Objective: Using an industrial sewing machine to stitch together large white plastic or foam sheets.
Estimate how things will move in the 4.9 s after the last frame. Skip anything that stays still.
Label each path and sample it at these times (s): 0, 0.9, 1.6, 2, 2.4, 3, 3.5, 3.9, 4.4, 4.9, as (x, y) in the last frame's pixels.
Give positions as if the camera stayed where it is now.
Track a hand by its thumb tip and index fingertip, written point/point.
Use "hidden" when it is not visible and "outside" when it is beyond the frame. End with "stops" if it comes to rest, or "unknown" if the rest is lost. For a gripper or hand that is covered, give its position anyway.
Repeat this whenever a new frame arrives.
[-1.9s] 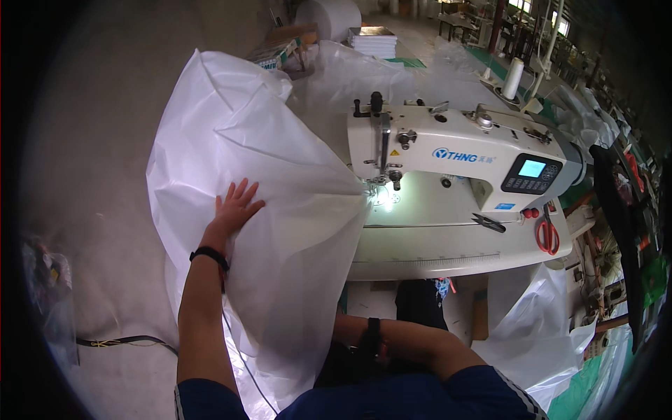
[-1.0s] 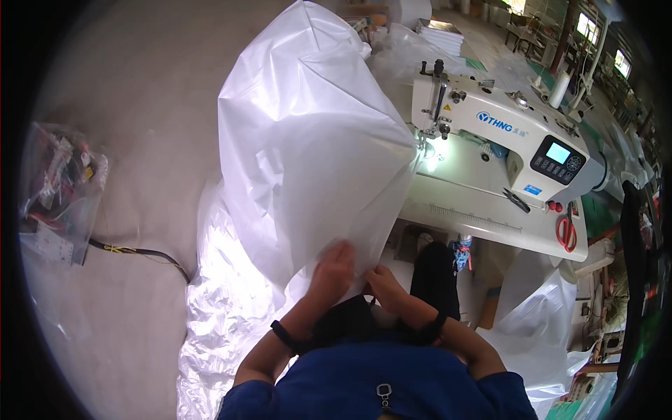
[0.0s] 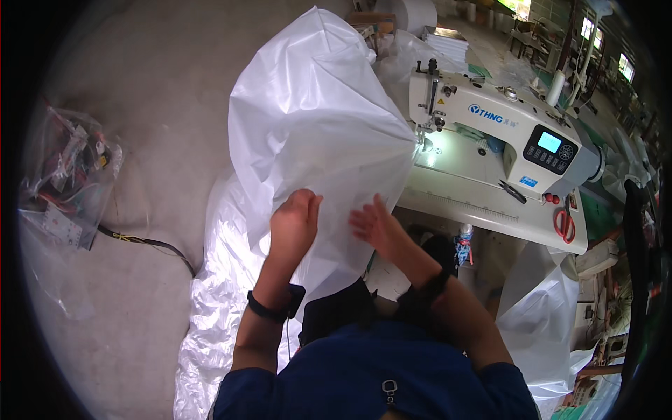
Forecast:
large white plastic sheet: (318, 157) (277, 155) (323, 141) (318, 156) (315, 165) (324, 158) (323, 156) (331, 150) (321, 157) (327, 149)
left hand: (320, 201)/(313, 203) (262, 216)/(257, 209) (261, 180)/(258, 178) (290, 256)/(286, 250) (317, 323)/(317, 323) (335, 171)/(329, 163) (341, 189)/(335, 180) (367, 255)/(363, 255) (372, 273)/(362, 270) (287, 179)/(297, 170)
right hand: (371, 200)/(360, 210) (363, 272)/(369, 266) (365, 280)/(360, 291) (351, 287)/(343, 286) (354, 271)/(344, 269) (369, 294)/(368, 297) (382, 255)/(375, 255) (386, 250)/(385, 244) (384, 261)/(378, 265) (380, 268)/(374, 275)

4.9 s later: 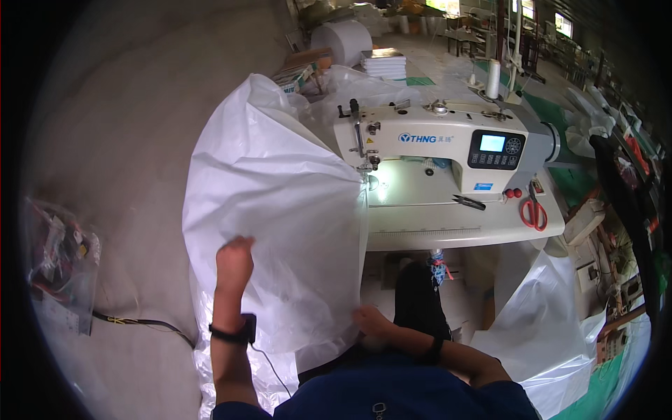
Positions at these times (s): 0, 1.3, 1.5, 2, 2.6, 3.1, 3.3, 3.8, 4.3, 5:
left hand: (245, 251)/(253, 241) (363, 288)/(354, 286) (366, 285)/(360, 286) (377, 294)/(369, 293) (356, 190)/(365, 182) (357, 198)/(364, 190) (357, 197)/(365, 188) (359, 198)/(365, 192) (357, 199)/(366, 187) (359, 201)/(364, 196)
right hand: (354, 312)/(351, 319) (362, 306)/(363, 312) (373, 220)/(378, 222) (370, 192)/(378, 191) (371, 197)/(379, 194) (373, 197)/(378, 194) (374, 196)/(376, 193) (372, 191)/(377, 193) (373, 198)/(377, 194) (371, 210)/(374, 207)

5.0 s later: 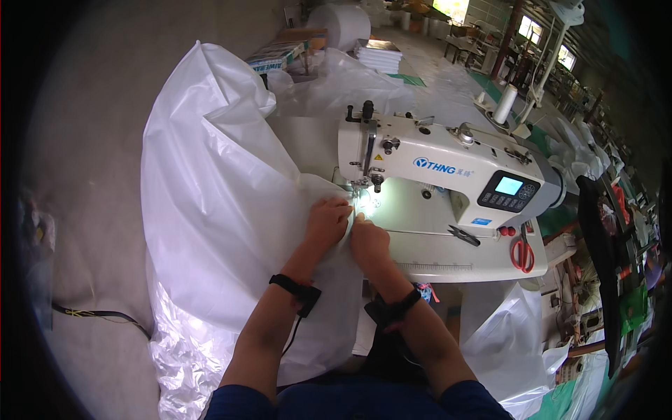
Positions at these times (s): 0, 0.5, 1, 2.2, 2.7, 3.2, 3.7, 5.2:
large white plastic sheet: (242, 215) (249, 219) (247, 232) (240, 226) (241, 206) (237, 204) (242, 200) (248, 226)
left hand: (345, 216)/(351, 210) (337, 323)/(330, 314) (347, 320)/(346, 309) (346, 335)/(340, 334) (340, 296)/(337, 288) (239, 257)/(227, 240) (246, 203)/(239, 186) (300, 241)/(293, 232)
right hand: (358, 229)/(361, 224) (351, 299)/(353, 294) (347, 341)/(345, 337) (346, 268)/(358, 245) (347, 254)/(356, 235) (352, 216)/(357, 209) (268, 308)/(271, 293) (339, 333)/(333, 333)

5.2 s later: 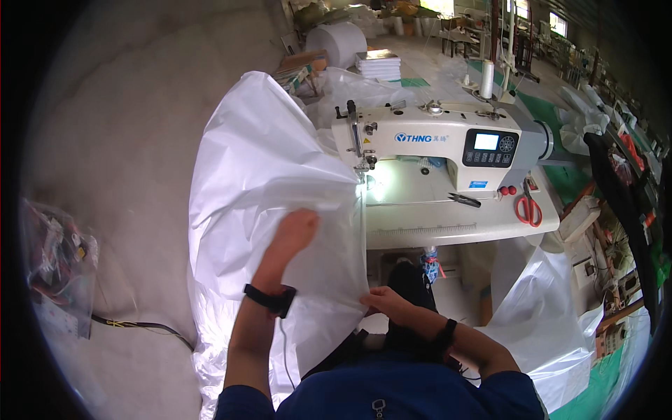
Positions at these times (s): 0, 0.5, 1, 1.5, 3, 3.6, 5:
left hand: (319, 223)/(314, 218) (309, 236)/(309, 242) (283, 250)/(261, 233) (302, 270)/(288, 259) (259, 227)/(257, 219) (251, 223)/(247, 218) (251, 296)/(262, 290)
right hand: (361, 302)/(357, 305) (365, 265)/(369, 259) (347, 270)/(337, 281) (353, 314)/(354, 319) (341, 324)/(338, 317) (337, 350)/(334, 347) (337, 323)/(335, 329)

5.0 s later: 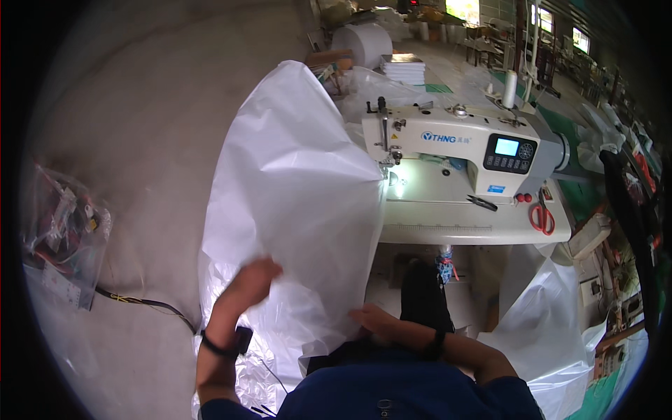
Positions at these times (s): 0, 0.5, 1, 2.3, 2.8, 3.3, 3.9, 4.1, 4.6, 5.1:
large white plastic sheet: (292, 205) (290, 220) (293, 217) (298, 203) (293, 201) (293, 200) (295, 189) stops
left hand: (267, 278)/(278, 273) (318, 285)/(315, 276) (339, 319)/(336, 313) (367, 291)/(367, 292) (355, 300)/(347, 302) (375, 312)/(366, 314) (380, 275)/(374, 276) (382, 261)/(379, 259) (337, 240)/(335, 233) (307, 209)/(299, 197)
right hand: (349, 314)/(345, 319) (348, 321)/(345, 326) (342, 341)/(343, 341) (347, 350)/(344, 350) (351, 327)/(347, 322) (380, 215)/(387, 209) (384, 237)/(390, 218) (383, 236)/(391, 218) (384, 208)/(387, 198) (374, 236)/(381, 236)

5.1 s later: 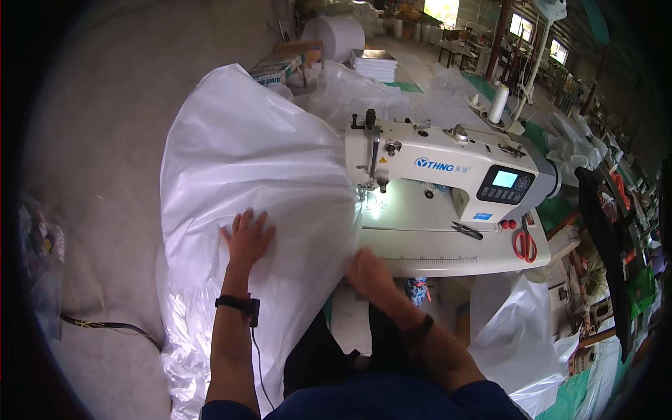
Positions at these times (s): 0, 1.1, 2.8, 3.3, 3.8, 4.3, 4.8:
large white plastic sheet: (257, 210) (251, 210) (266, 239) (275, 239) (273, 239) (274, 239) (267, 237)
left hand: (271, 232)/(262, 217) (221, 257)/(219, 254) (332, 304)/(329, 303) (360, 330)/(356, 330) (336, 239)/(329, 237) (347, 235)/(355, 205) (341, 186)/(345, 182)
right hand: (349, 266)/(356, 264) (271, 353)/(261, 339) (367, 298)/(367, 297) (366, 304)/(362, 302) (361, 308)/(358, 304) (366, 321)/(359, 312) (355, 234)/(362, 234)

